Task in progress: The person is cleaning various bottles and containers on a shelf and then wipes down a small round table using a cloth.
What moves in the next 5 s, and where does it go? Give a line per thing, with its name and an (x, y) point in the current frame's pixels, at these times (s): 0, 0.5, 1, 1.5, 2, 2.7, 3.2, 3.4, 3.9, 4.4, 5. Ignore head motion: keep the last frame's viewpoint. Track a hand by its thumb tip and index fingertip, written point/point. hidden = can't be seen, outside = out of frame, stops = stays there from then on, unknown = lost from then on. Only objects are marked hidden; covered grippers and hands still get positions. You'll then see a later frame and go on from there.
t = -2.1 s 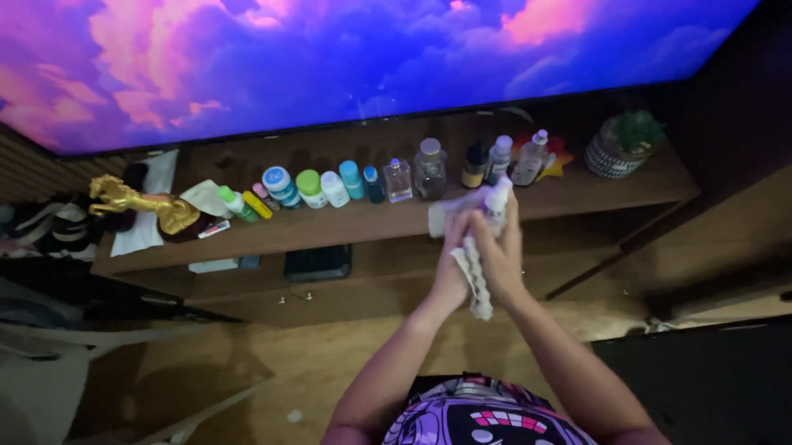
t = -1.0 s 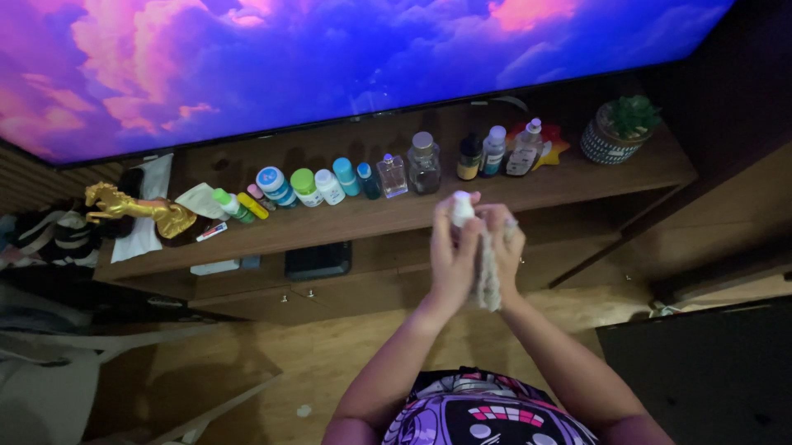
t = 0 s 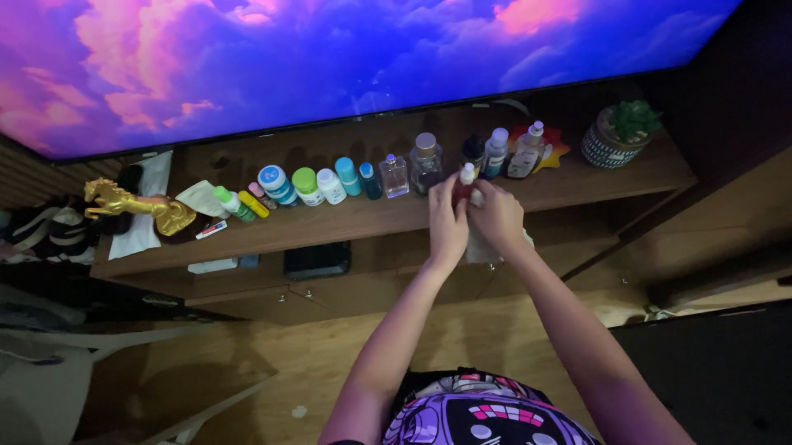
white cleaning cloth: (483, 245) (482, 236) (481, 202) (481, 206) (510, 248) (507, 258) (539, 244) (546, 241) (580, 289) (602, 285) (546, 328)
small red bottle with white cap: (464, 185) (456, 173) stops
dark bottle with yellow label: (473, 153) (473, 153) (473, 153) (471, 161) (467, 217) (515, 227) (558, 240) (575, 242) (675, 294) (678, 342) (577, 333)
left hand: (468, 201)/(460, 173) (463, 200)/(458, 181) (465, 206)/(459, 190) (464, 212)/(461, 190) (490, 239)/(476, 205) (489, 240)/(503, 211) (518, 252)/(503, 205) (525, 238)/(511, 195) (587, 263)/(599, 241) (630, 312)/(588, 267) (474, 254)/(498, 245)
right hand: (469, 203)/(475, 187) (455, 194)/(468, 182) (482, 160)/(491, 131) (471, 160)/(480, 147) (496, 207)/(495, 189) (553, 204)/(495, 198) (544, 244)/(556, 212) (532, 285)/(553, 228) (576, 289)/(635, 234) (626, 270)/(590, 287) (540, 353)/(552, 281)

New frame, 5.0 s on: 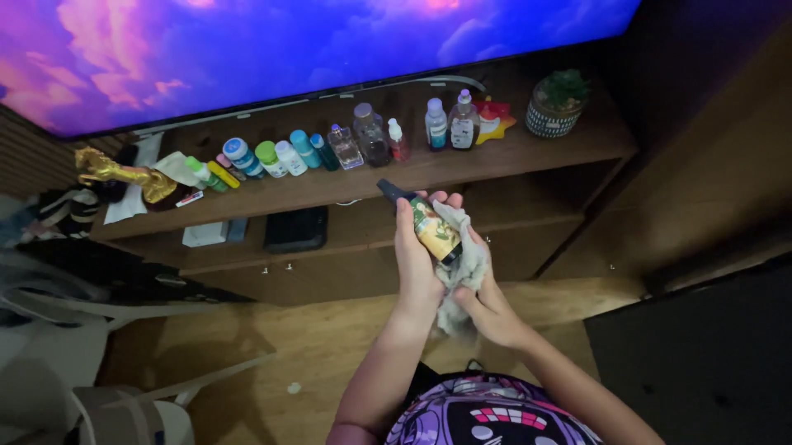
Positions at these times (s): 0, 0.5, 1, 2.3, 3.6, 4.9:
white cleaning cloth: (464, 266) (479, 289) (475, 273) (483, 253) (450, 222) (483, 200)
dark bottle with yellow label: (429, 227) (457, 242) (442, 232) (415, 202) (400, 131) (416, 116)
small Listerine mouthwash bottle: (436, 125) (436, 125) (436, 125) (436, 125) (436, 125) (447, 155)
left hand: (399, 201)/(425, 195) (437, 215)/(456, 201) (466, 224)/(441, 187) (389, 172)/(412, 181) (417, 168)/(415, 153) (448, 182)/(431, 160)
right hand: (455, 286)/(472, 226) (513, 258)/(502, 232) (439, 268)/(457, 237) (455, 229)/(453, 211) (422, 164)/(434, 158) (448, 161)/(457, 145)

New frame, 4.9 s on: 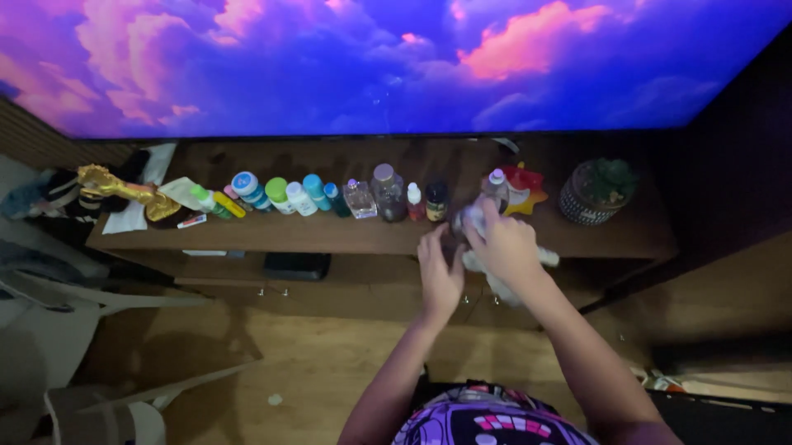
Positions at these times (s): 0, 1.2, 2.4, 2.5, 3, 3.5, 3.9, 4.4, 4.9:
white cleaning cloth: (501, 278) (490, 299) (511, 276) (509, 298) (520, 313) (532, 311) (480, 327) (481, 313) (488, 334)
small Listerine mouthwash bottle: (470, 222) (472, 245) (480, 235) (483, 238) (497, 252) (493, 268) (475, 265) (481, 246) (482, 261)
left hand: (466, 251)/(452, 226) (455, 225)/(478, 212) (456, 210)/(492, 211) (453, 207)/(490, 208) (500, 279)/(497, 224) (530, 269)/(488, 224) (469, 238)/(461, 216) (478, 230)/(473, 206) (510, 256)/(501, 244)
right hand: (470, 229)/(483, 213) (490, 275)/(487, 249) (512, 277)/(516, 265) (556, 256)/(549, 248) (530, 222)/(494, 228) (499, 205)/(480, 200) (465, 324)/(481, 241) (454, 270)/(482, 234) (546, 260)/(505, 209)

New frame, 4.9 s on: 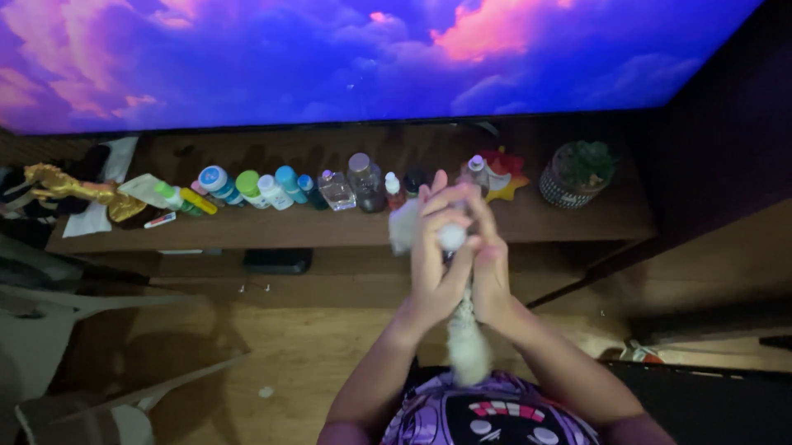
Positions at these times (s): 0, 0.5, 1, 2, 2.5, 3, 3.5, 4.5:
white cleaning cloth: (463, 315) (462, 323) (465, 290) (469, 241) (480, 250) (533, 236) (499, 274) (518, 194)
small Listerine mouthwash bottle: (453, 242) (429, 246) (449, 217) (440, 189) stops
clear spray bottle with white label: (474, 177) (474, 177) (474, 177) (474, 177) (480, 184) (457, 209) hidden hidden
left hand: (482, 236)/(473, 225) (405, 209)/(404, 205) (462, 211)/(452, 197) (440, 226)/(441, 216) (441, 224)/(436, 224) (447, 211)/(446, 192) (494, 253)/(488, 213) (519, 277)/(507, 206)
right hand: (517, 238)/(477, 189) (464, 231)/(441, 258) (445, 240)/(457, 216) (465, 219)/(488, 206) (476, 213)/(485, 198) (552, 243)/(569, 200) (520, 198)/(506, 159) (549, 212)/(556, 153)

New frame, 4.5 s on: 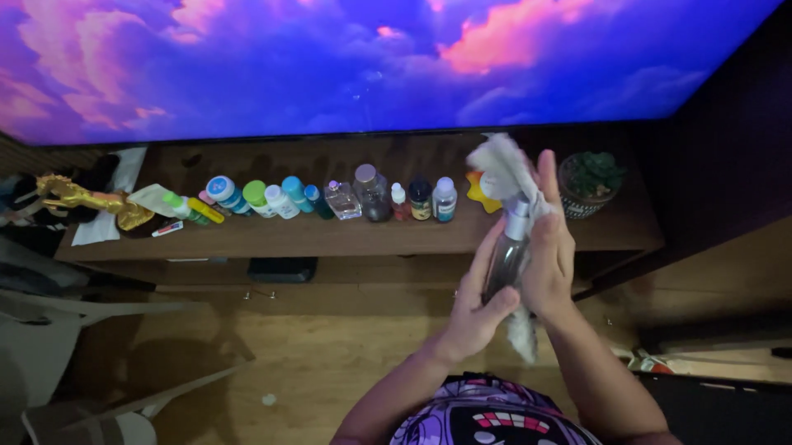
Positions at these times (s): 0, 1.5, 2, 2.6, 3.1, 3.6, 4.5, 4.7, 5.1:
white cleaning cloth: (520, 204) (467, 222) (473, 192) (506, 288) (514, 284) (505, 280) (549, 302) (553, 301) (546, 289)
clear spray bottle with white label: (507, 247) (468, 197) (505, 177) (494, 238) (483, 219) (478, 205) (483, 198) stops
red and yellow sun-shaped pouch: (486, 188) (486, 188) (486, 188) (486, 188) (486, 188) (486, 188) (486, 188) (486, 188) (531, 187)
left hand: (520, 288)/(509, 215) (446, 218)/(447, 177) (446, 218)/(451, 186) (506, 264)/(489, 239) (493, 228)/(475, 202) (485, 237)/(478, 217) (482, 237)/(487, 217) (483, 239)/(490, 218) (488, 243)/(503, 219)
right hand: (551, 223)/(558, 163) (453, 275)/(455, 228) (450, 250)/(448, 212) (514, 218)/(518, 209) (492, 232)/(503, 209) (496, 227)/(501, 201) (523, 238)/(528, 224) (516, 232)/(530, 216) (512, 226)/(512, 209)

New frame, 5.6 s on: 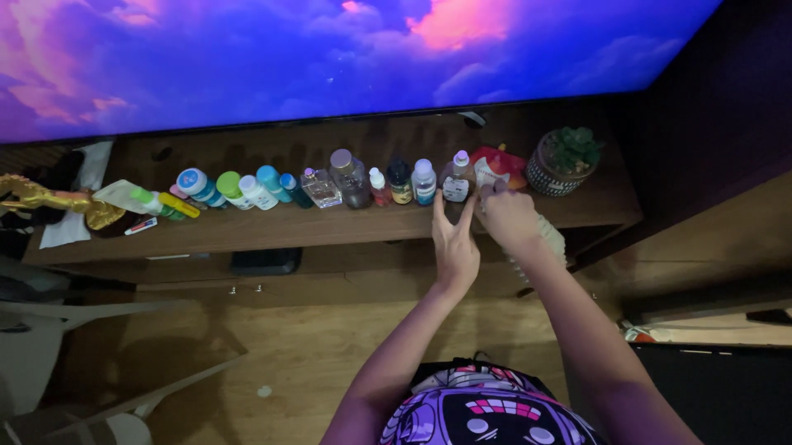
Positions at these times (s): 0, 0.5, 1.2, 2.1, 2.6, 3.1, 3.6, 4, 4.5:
white cleaning cloth: (547, 245) (517, 254) (519, 297) (467, 188) (472, 184) (501, 203) (488, 264) (518, 235) (469, 212)
red and yellow sun-shaped pouch: (496, 172) (508, 173) (515, 245) (458, 277) hidden (448, 238) (422, 245) (438, 236) (427, 248)
left hand: (464, 229)/(478, 196) (466, 229)/(481, 193) (444, 226)/(447, 187) (441, 230)/(478, 218) (445, 241)/(475, 231) (413, 219)/(456, 199) (438, 236)/(415, 193) (400, 221)/(419, 180) (430, 240)/(448, 194)
right hand: (484, 205)/(490, 198) (509, 202)/(513, 201) (494, 271)/(492, 251) (468, 232)/(463, 194) (468, 228)/(472, 175) (458, 255)/(475, 218) (477, 244)/(485, 233) (505, 266)/(530, 199) (456, 227)/(479, 169)

